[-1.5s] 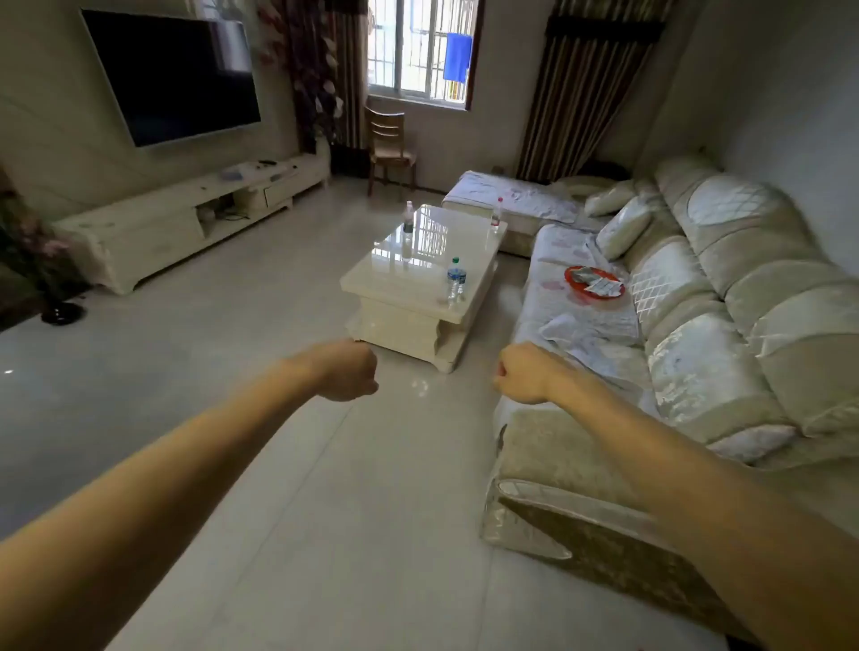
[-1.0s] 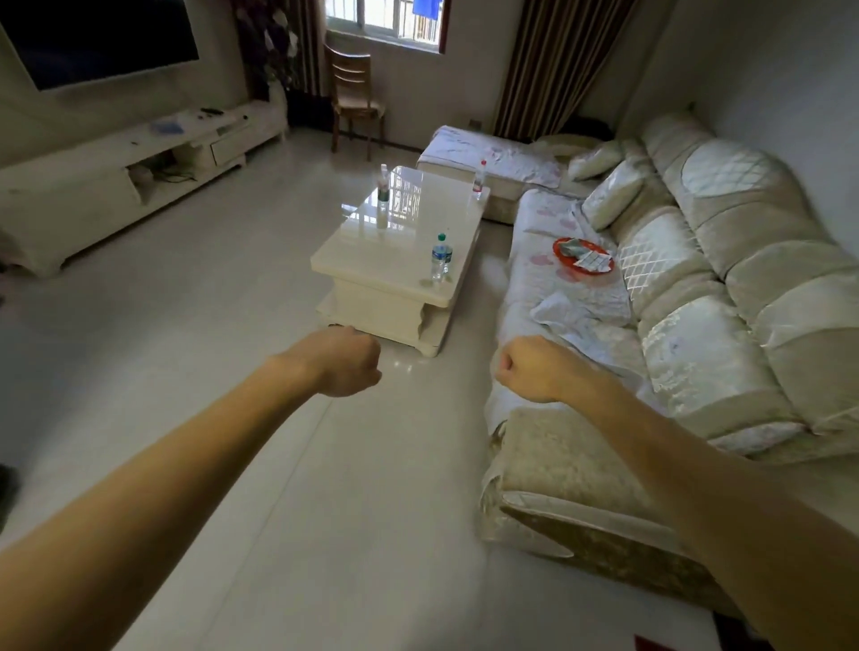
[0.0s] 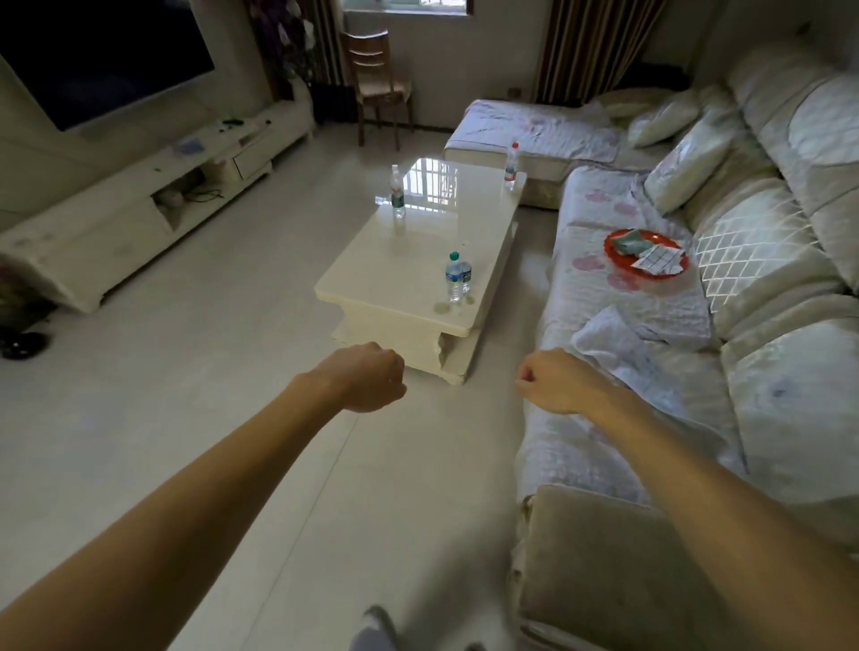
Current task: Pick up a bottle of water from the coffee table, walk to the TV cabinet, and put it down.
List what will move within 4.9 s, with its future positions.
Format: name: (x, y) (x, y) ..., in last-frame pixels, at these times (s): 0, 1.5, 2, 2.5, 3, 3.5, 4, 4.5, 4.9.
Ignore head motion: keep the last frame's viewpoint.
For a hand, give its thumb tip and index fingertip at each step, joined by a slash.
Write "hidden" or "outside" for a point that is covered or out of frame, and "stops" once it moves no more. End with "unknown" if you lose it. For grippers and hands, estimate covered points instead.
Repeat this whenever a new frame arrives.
water bottle with green cap and blue label: (454, 278) (454, 278) (454, 278) (454, 278) (457, 277) (463, 221) (436, 150) (388, 137) (318, 146)
left hand: (404, 381)/(396, 379) (404, 214)/(398, 223) (418, 217)/(416, 224) (429, 234)/(430, 240) (421, 224)/(424, 227) (427, 205)/(428, 211) (421, 174)/(424, 180) (381, 163)/(381, 169) (319, 173)/(318, 176)
right hand: (524, 381)/(536, 395) (460, 225)/(465, 232) (465, 233)/(466, 238) (447, 267)/(466, 266) (446, 271)/(461, 269) (449, 214)/(468, 212) (430, 140)/(444, 134) (380, 130)/(389, 122) (305, 141)/(317, 130)

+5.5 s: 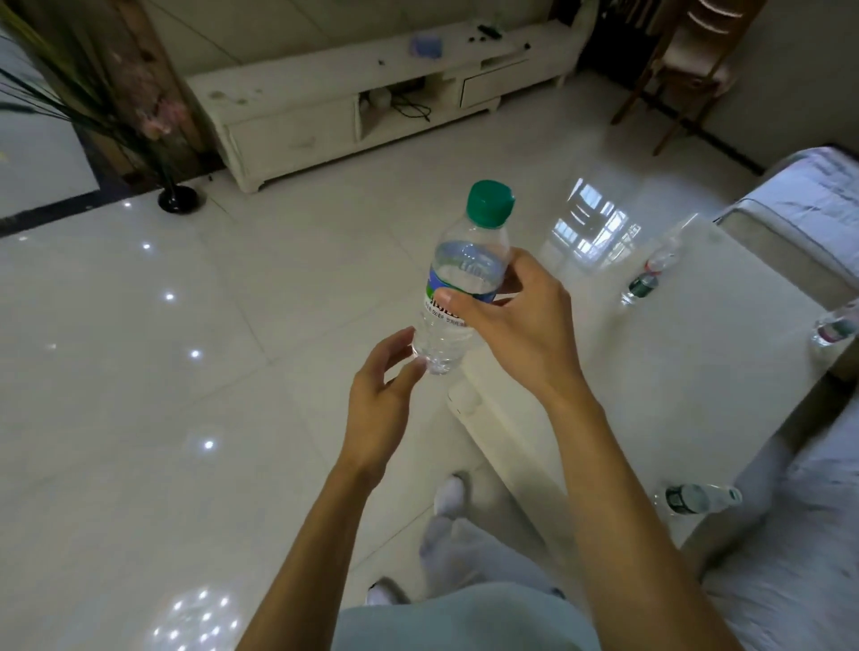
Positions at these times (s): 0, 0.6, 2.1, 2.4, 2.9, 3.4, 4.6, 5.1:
water bottle with green cap and blue label: (464, 278) (426, 87) outside outside outside outside outside (267, 29)
left hand: (421, 351)/(415, 327) (403, 168)/(397, 152) outside outside outside outside (267, 18)/(266, 25) (269, 47)/(269, 52)
right hand: (444, 289)/(477, 251) (411, 94)/(432, 77) outside outside outside outside outside (266, 38)/(270, 35)

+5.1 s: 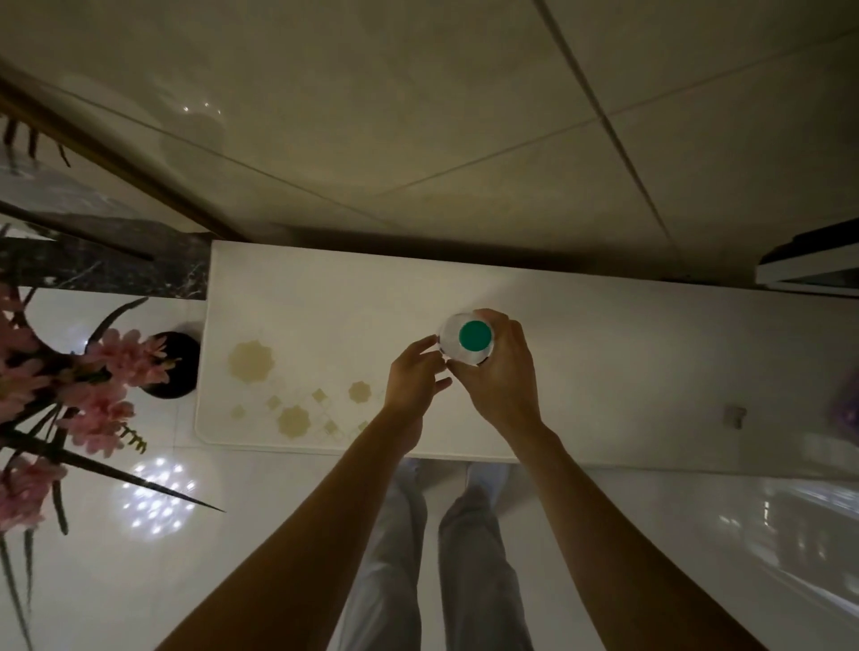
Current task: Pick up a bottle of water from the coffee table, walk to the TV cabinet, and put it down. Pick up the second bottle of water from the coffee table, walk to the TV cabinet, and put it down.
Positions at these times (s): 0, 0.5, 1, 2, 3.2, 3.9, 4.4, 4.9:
left hand: (441, 359)/(441, 341) (429, 349)/(443, 341) outside unknown
right hand: (444, 350)/(474, 318) (546, 359)/(556, 327) outside unknown

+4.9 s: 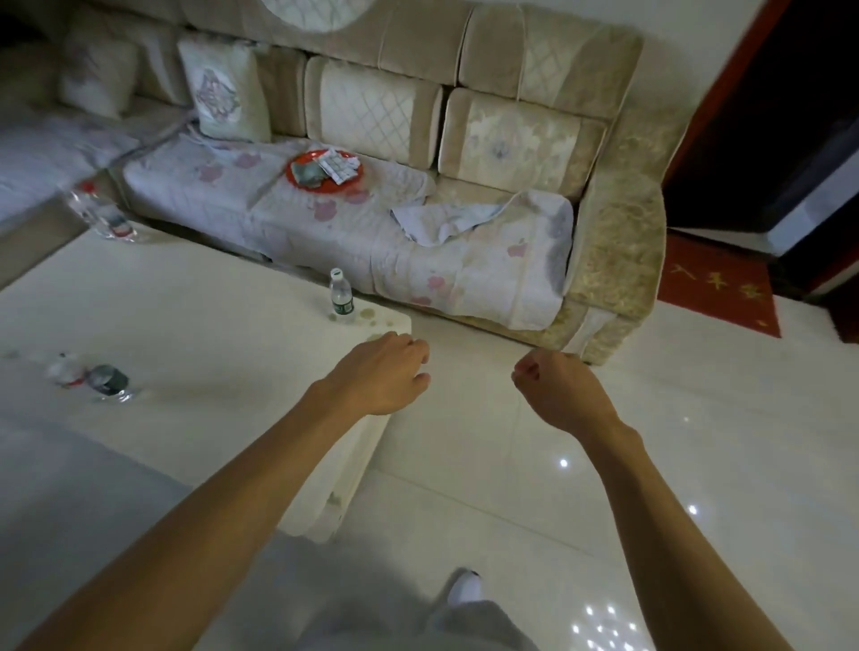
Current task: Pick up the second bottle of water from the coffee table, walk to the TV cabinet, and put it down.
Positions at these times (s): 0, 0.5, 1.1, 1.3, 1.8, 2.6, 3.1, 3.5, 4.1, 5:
water bottle with white cap and dark green label: (341, 297) (341, 297) (341, 297) (341, 297) (341, 297) (341, 299) (318, 269) (299, 278) (349, 476) outside
left hand: (428, 369)/(423, 356) (418, 297)/(409, 292) (349, 245)/(342, 248) (327, 250)/(321, 254) (337, 259)/(333, 266) (327, 266)/(324, 272) (335, 268)/(337, 271) (323, 286)/(321, 290) (398, 476)/(368, 511) outside
right hand: (519, 370)/(521, 377) (487, 284)/(491, 294) (397, 236)/(395, 238) (372, 247)/(369, 245) (359, 271)/(356, 268) (339, 300)/(335, 288) (323, 262)/(311, 253) (314, 272)/(285, 263) (404, 466)/(327, 462) outside

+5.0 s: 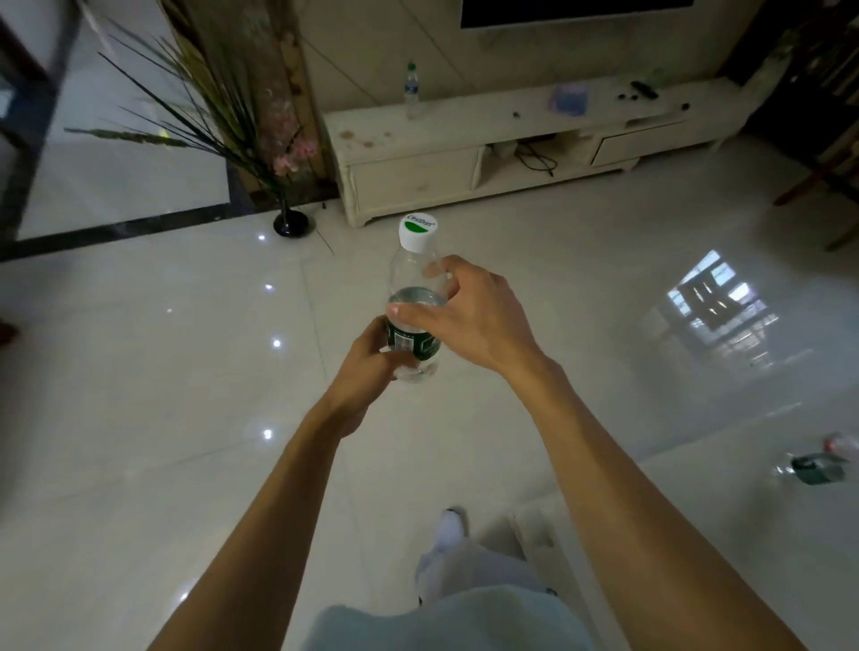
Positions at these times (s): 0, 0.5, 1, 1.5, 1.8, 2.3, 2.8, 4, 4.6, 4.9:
water bottle with white cap and dark green label: (416, 298) (353, 155) (283, 72) (319, 35) (364, 5) outside outside (427, 58) (427, 88) (427, 84)
left hand: (416, 361)/(412, 318) (361, 210)/(360, 188) (287, 120)/(297, 111) (321, 73)/(327, 67) (363, 38)/(361, 34) (376, 32)/(378, 25) (376, 3)/outside (419, 73)/(420, 78) (427, 98)/(424, 100) (427, 100)/(424, 102)
right hand: (390, 302)/(424, 267) (326, 137)/(355, 128) (251, 51)/(293, 47) (300, 12)/(327, 14) outside outside outside (421, 49)/(429, 46) (422, 86)/(429, 82) (423, 87)/(429, 83)

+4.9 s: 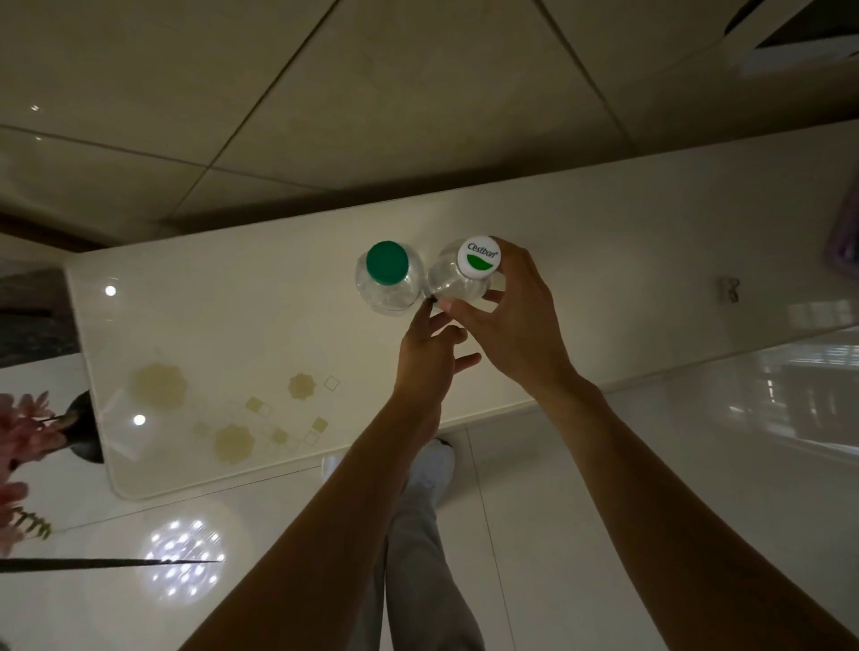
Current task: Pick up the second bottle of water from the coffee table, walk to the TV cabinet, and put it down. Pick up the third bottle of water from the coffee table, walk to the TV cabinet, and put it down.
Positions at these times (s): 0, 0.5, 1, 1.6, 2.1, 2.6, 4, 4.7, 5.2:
left hand: (454, 325)/(443, 293) (463, 374)/(498, 373) unknown
right hand: (441, 295)/(475, 244) (617, 297)/(615, 268) unknown

